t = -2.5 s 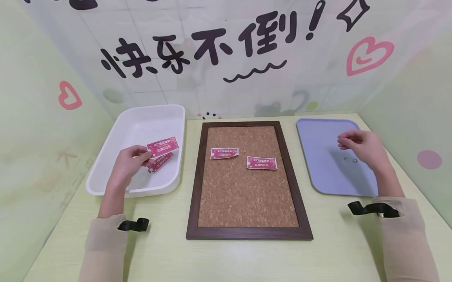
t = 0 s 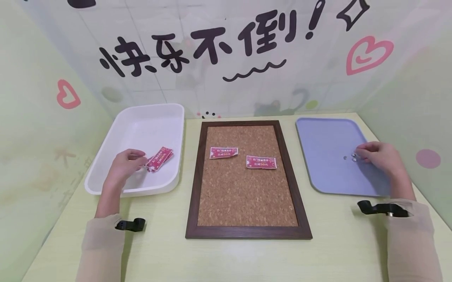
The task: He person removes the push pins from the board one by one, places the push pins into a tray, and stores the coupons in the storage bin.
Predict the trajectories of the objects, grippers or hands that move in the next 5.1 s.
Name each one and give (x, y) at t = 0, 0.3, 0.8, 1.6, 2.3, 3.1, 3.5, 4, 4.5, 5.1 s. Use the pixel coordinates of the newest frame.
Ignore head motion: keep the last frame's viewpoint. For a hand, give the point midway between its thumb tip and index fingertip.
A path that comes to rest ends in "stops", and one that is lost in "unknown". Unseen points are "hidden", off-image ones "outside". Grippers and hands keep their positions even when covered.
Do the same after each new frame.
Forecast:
left hand: (145, 157) (146, 153) (155, 148) (186, 144) (218, 143) (246, 148) (251, 153) (251, 157) stops
right hand: (362, 150) (358, 145) (341, 139) (313, 138) (284, 143) (264, 158) stops

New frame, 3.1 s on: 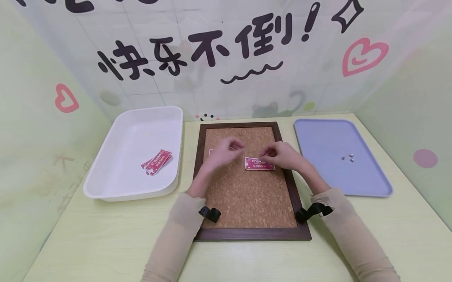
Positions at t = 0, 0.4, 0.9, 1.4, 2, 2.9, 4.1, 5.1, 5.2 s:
pink coupon: (259, 164) (259, 164) (259, 164) (259, 164) (259, 163) (256, 160) (218, 144) (177, 146) (175, 147)
small metal push pin: (260, 161) (260, 161) (260, 160) (260, 160) (260, 159) (270, 150) (294, 143) (334, 146) (336, 146)
left hand: (244, 149) (250, 154) (250, 159) (248, 159) (248, 160) (244, 156) (203, 143) (162, 147) (159, 147)
right hand: (262, 159) (262, 162) (263, 161) (262, 161) (263, 160) (273, 150) (297, 145) (339, 145) (340, 146)

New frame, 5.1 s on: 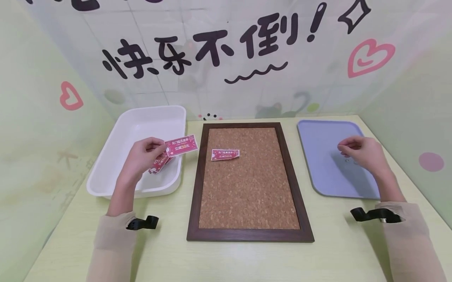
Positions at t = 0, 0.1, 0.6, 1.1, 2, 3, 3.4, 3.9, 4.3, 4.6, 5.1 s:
pink coupon: (181, 146) (179, 146) (167, 149) (164, 156) (164, 159) stops
small metal push pin: (338, 147) (340, 147) (346, 150) (347, 153) (346, 156) stops
left hand: (165, 146) (163, 147) (152, 153) (151, 159) (149, 161) (150, 153) (160, 148) (179, 145) (193, 143) (207, 142) (219, 142)
right hand: (343, 147) (345, 147) (350, 149) (352, 153) (352, 154) (339, 145) (324, 142) (298, 141) (280, 141) (264, 142) (242, 146)

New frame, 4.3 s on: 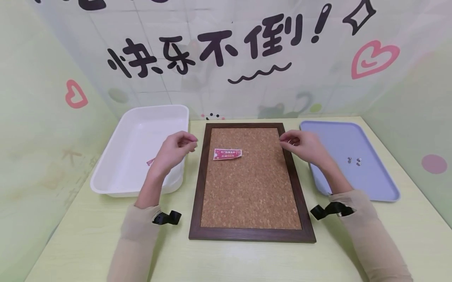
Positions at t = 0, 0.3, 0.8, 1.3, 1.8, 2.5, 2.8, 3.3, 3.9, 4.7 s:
small metal push pin: (228, 152) (228, 152) (228, 152) (228, 152) (230, 151) (229, 151) (230, 151) (229, 151) (230, 151) (240, 145)
left hand: (196, 143) (210, 142) (222, 142) (222, 144) (219, 149) (218, 153) (218, 153) (217, 154) (217, 154) (214, 147)
right hand: (282, 142) (267, 142) (245, 146) (233, 151) (232, 151) (231, 151) (231, 152) (231, 152) (232, 151) (240, 146)

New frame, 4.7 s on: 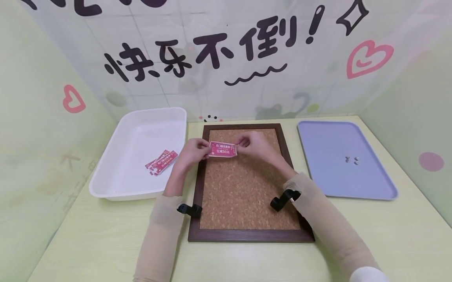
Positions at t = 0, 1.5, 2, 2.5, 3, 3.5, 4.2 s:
pink coupon: (223, 150) (182, 146) (165, 150) (158, 155) (158, 158) (159, 160) (159, 164)
small metal push pin: (237, 146) (298, 137) (320, 137) (343, 142) (355, 148) (355, 152) (351, 155)
left hand: (211, 149) (169, 148) (152, 152) (146, 158) (146, 161) (147, 165) (149, 168)
right hand: (238, 147) (300, 138) (323, 137) (348, 141) (359, 148) (360, 151) (357, 153)

